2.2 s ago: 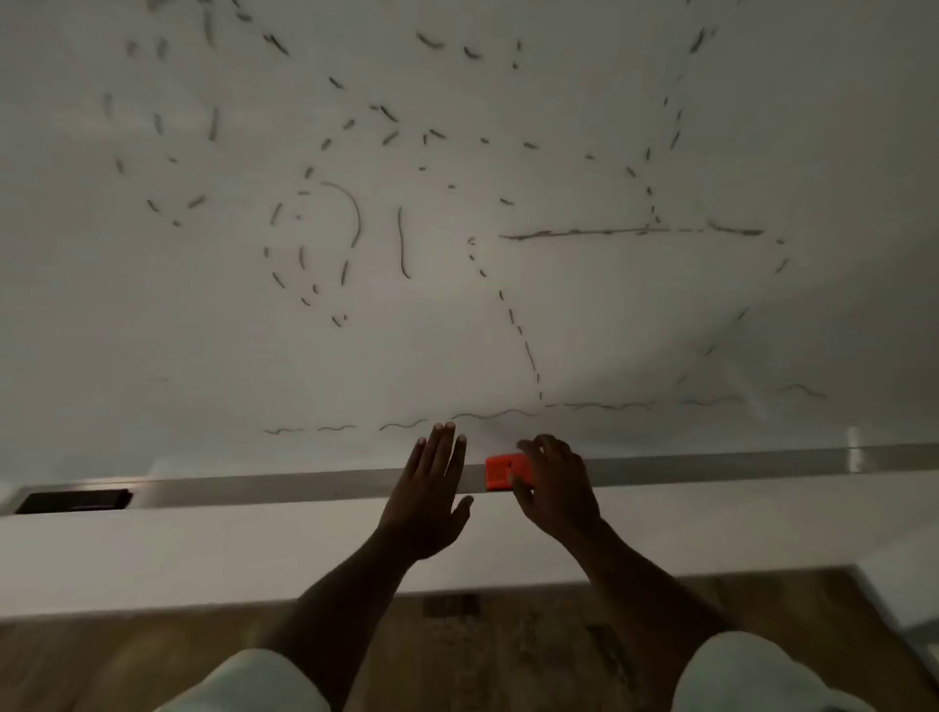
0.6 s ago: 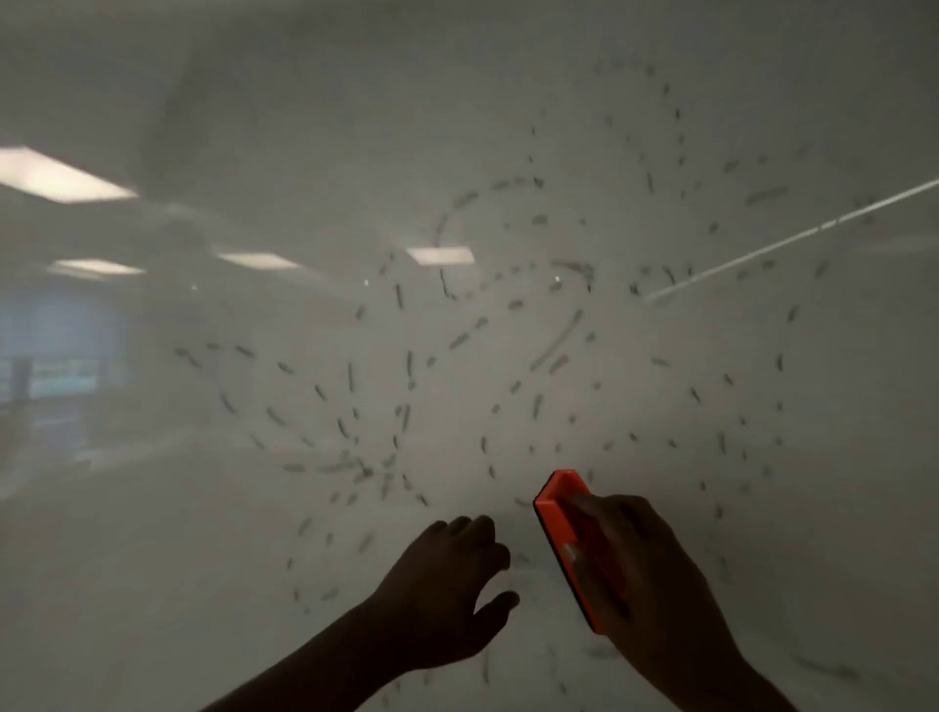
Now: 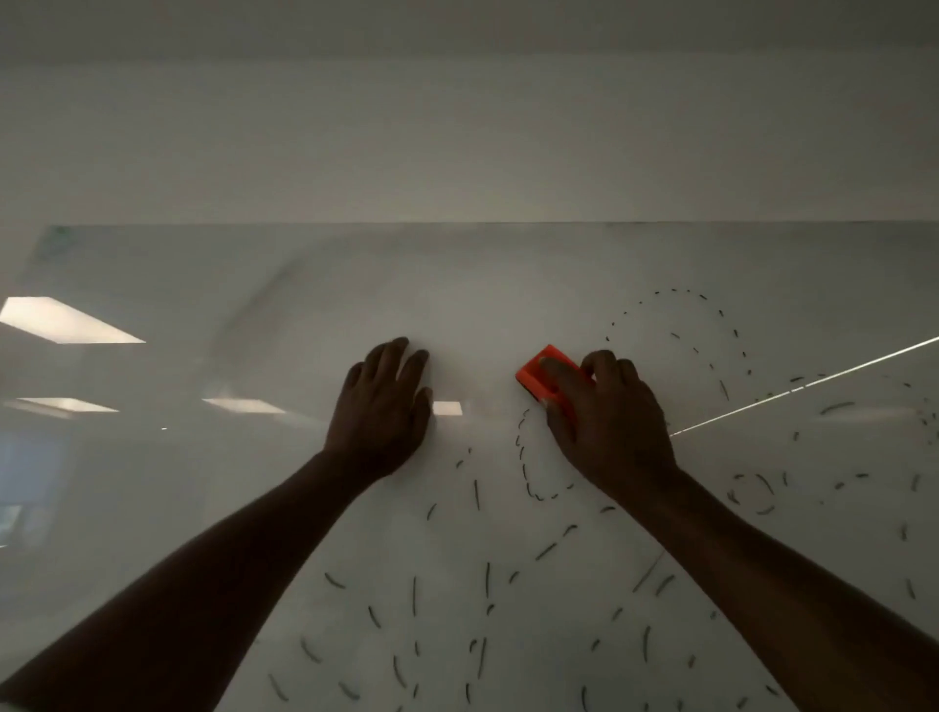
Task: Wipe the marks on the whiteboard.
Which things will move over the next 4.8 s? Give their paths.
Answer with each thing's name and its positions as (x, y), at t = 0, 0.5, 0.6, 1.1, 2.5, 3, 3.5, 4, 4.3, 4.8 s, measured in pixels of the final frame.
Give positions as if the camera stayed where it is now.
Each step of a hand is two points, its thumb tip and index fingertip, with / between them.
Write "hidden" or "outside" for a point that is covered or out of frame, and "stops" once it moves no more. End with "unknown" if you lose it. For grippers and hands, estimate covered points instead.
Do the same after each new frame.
orange-red whiteboard eraser: (559, 386) (484, 505) (540, 371) (607, 352) (749, 287) (767, 315) (714, 360) (696, 493) (752, 435) (841, 409)
left hand: (425, 392)/(416, 359) (405, 389)/(411, 349) (405, 388)/(411, 349) (407, 391)/(410, 353) (559, 373)/(538, 342) (558, 375)/(538, 343) (558, 379)/(538, 347) (553, 380)/(539, 346) (556, 379)/(538, 346) (656, 414)/(645, 372)
right hand: (550, 400)/(559, 356) (496, 494)/(475, 454) (529, 384)/(529, 346) (589, 367)/(603, 335) (732, 313)/(754, 257) (751, 341)/(782, 287) (733, 378)/(732, 317) (723, 526)/(699, 467) (725, 505)/(739, 445) (819, 437)/(866, 380)

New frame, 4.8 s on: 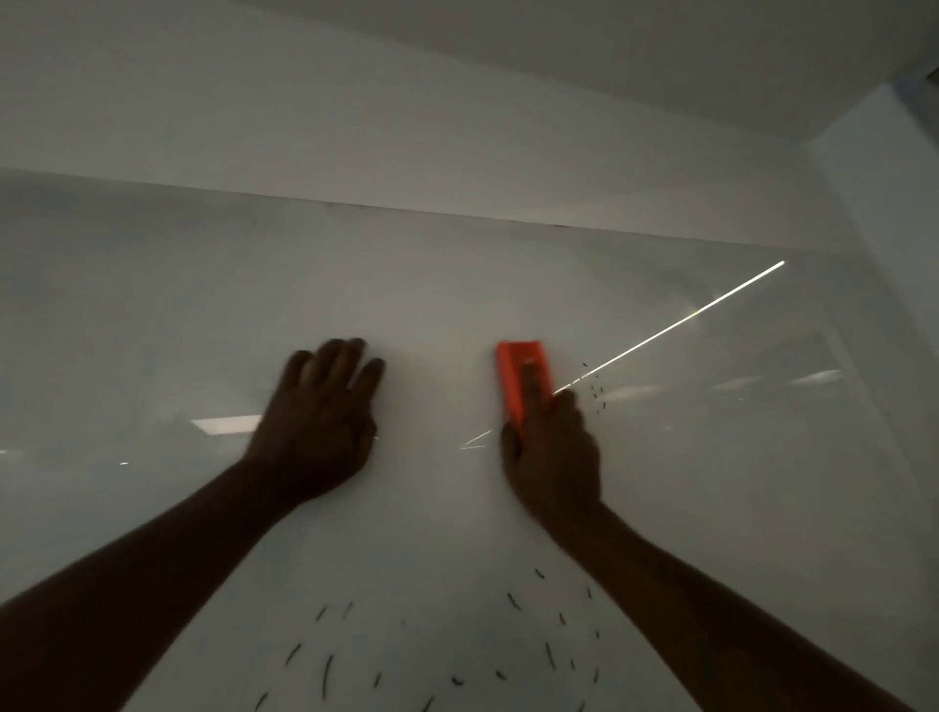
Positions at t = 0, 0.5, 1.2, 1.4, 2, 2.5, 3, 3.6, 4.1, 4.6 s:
orange-red whiteboard eraser: (525, 391) (611, 384) (513, 587) (554, 492) (458, 463) (315, 538) (69, 690) outside outside outside
left hand: (362, 411)/(361, 366) (427, 430)/(426, 389) (425, 431)/(425, 386) (418, 440)/(422, 392) (207, 487)/(211, 430) (101, 474)/(94, 418) (21, 473)/(23, 416) outside outside outside
right hand: (512, 418)/(544, 362) (587, 426)/(613, 375) (527, 632)/(511, 563) (566, 529)/(554, 466) (445, 487)/(469, 444) (323, 550)/(325, 489) outside/(18, 692) (2, 692)/outside outside outside

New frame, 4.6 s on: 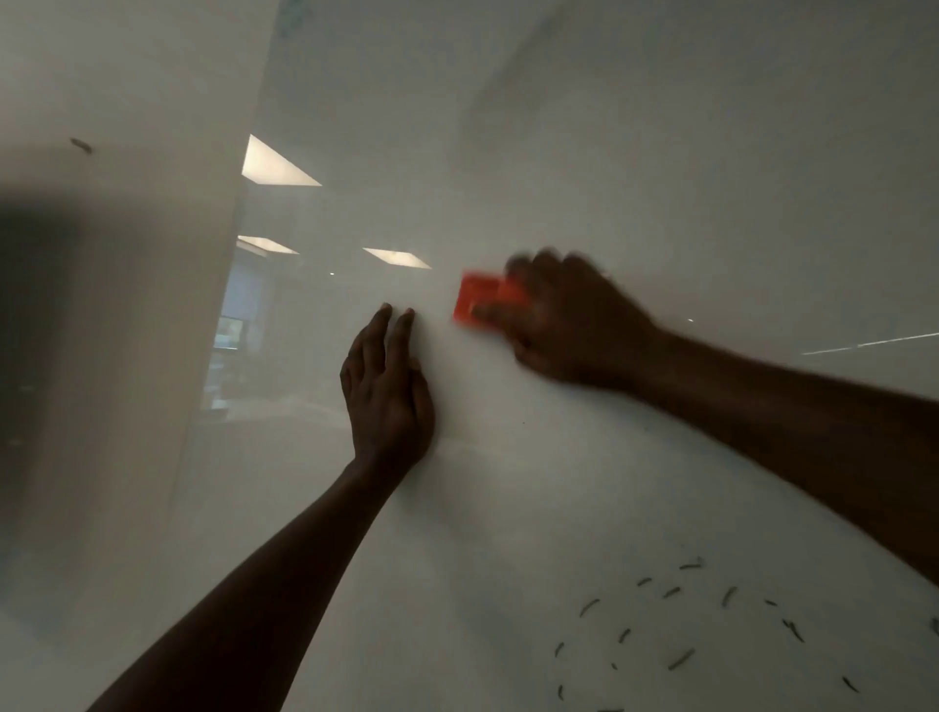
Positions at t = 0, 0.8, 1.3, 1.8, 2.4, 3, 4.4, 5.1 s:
orange-red whiteboard eraser: (499, 304) (575, 447) (867, 411) (727, 579) (893, 564) outside outside outside
left hand: (407, 364)/(398, 314) (425, 371)/(409, 317) (617, 413)/(623, 360) (611, 469)/(635, 421) (608, 468)/(637, 420) (719, 551)/(745, 498) (809, 547)/(794, 489) outside
right hand: (518, 330)/(489, 295) (575, 488)/(551, 430) (771, 482)/(815, 417) (698, 604)/(713, 547) (846, 583)/(885, 529) outside outside outside

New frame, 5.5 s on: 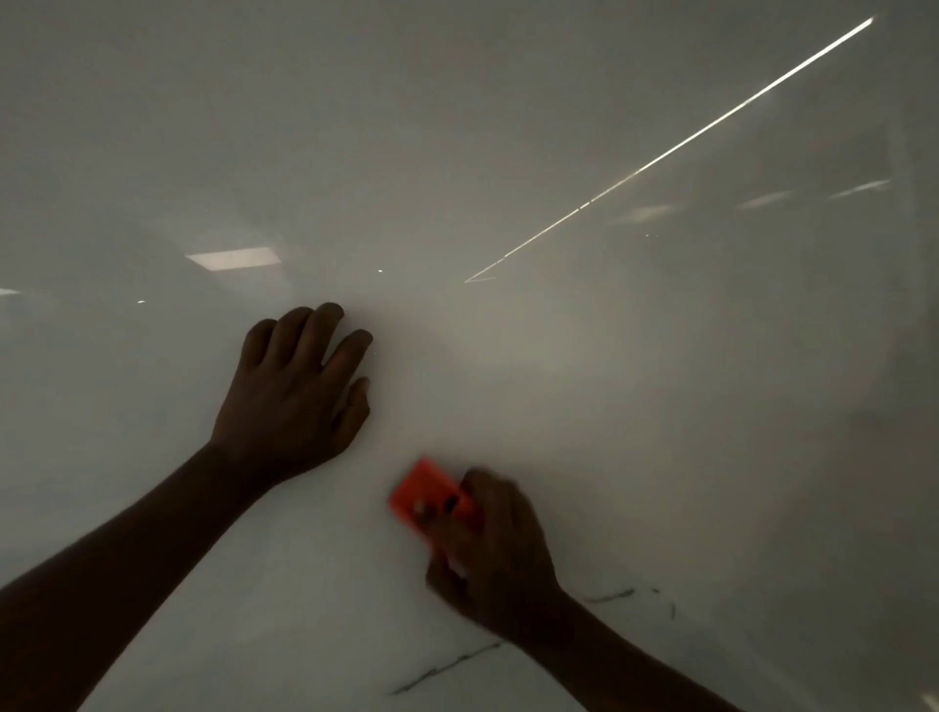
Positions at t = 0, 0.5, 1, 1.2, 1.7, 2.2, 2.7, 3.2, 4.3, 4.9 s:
orange-red whiteboard eraser: (439, 511) (554, 507) (607, 622) outside outside (524, 618) (564, 608) (687, 684) outside outside
left hand: (354, 371)/(344, 329) (375, 383)/(341, 330) (385, 515)/(397, 468) (384, 516)/(397, 469) (401, 537)/(414, 488) (453, 588)/(482, 521) (456, 585)/(488, 519) (472, 587)/(496, 519) (488, 692)/(513, 634) (533, 708)/(565, 653)
right hand: (447, 555)/(438, 508) (526, 528)/(553, 513) (563, 639)/(599, 635) outside outside/(405, 696) (506, 616)/(546, 586) (541, 607)/(579, 579) (684, 668)/(712, 677) outside (659, 705)/(687, 708)

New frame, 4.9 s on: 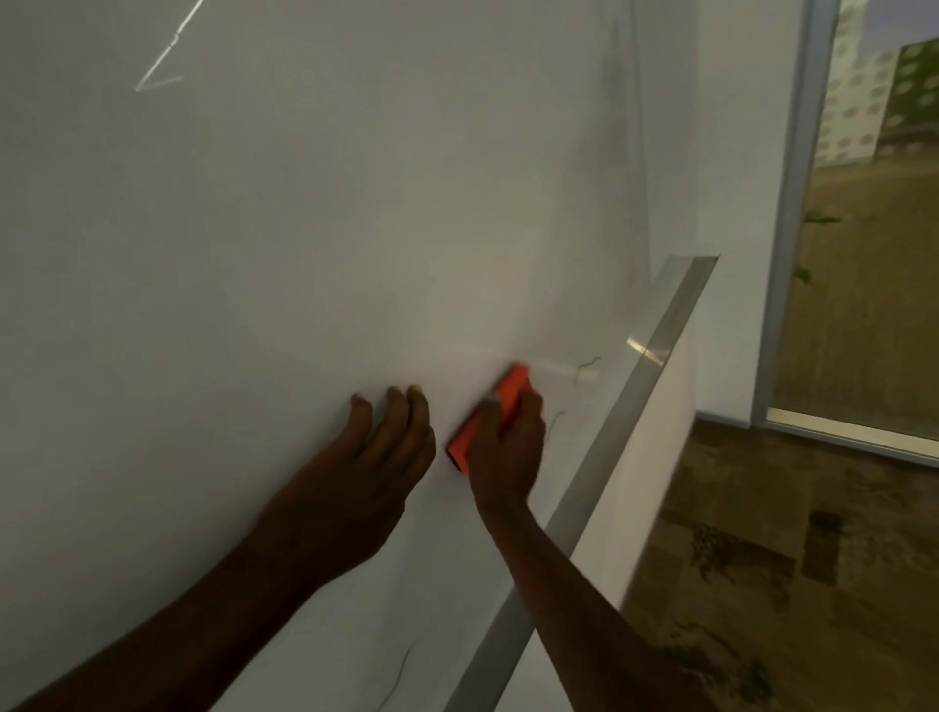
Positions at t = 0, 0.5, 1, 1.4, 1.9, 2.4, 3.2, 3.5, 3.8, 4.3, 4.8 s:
orange-red whiteboard eraser: (489, 417) (527, 475) (559, 442) (595, 403) (589, 393) (415, 451) (390, 621) (202, 614) (307, 621) outside outside
left hand: (390, 464)/(403, 399) (386, 466)/(399, 398) (460, 403)/(476, 345) (456, 407)/(472, 352) (474, 398)/(487, 347) (293, 423)/(303, 367) (155, 617)/(174, 543) (70, 648)/(128, 561) outside outside outside
right hand: (498, 399)/(519, 390) (538, 433)/(550, 434) (573, 414)/(578, 427) (610, 379)/(609, 397) (594, 383)/(601, 389) (392, 473)/(424, 430) (372, 620)/(415, 579) (154, 657)/(233, 566) (300, 615)/(367, 579) outside outside

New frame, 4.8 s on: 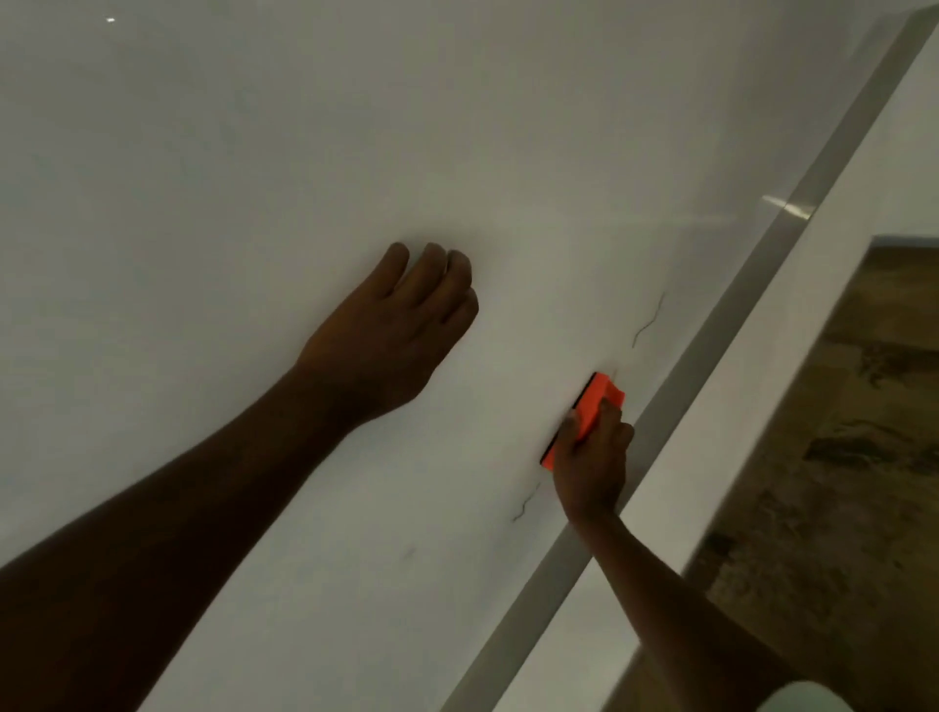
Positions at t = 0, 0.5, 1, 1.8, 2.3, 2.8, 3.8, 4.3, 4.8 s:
orange-red whiteboard eraser: (584, 420) (470, 522) (516, 476) (566, 402) (612, 302) (626, 228) outside outside (451, 165)
left hand: (431, 313)/(447, 280) (431, 311)/(446, 286) (438, 310)/(448, 285) (451, 312)/(455, 288) (454, 326)/(460, 289) (463, 336)/(472, 290) outside outside (306, 60)/outside
right hand: (577, 413)/(609, 399) (455, 544)/(479, 496) (497, 477)/(522, 451) (565, 391)/(594, 379) (612, 299)/(639, 284) (628, 214)/(650, 203) outside unknown

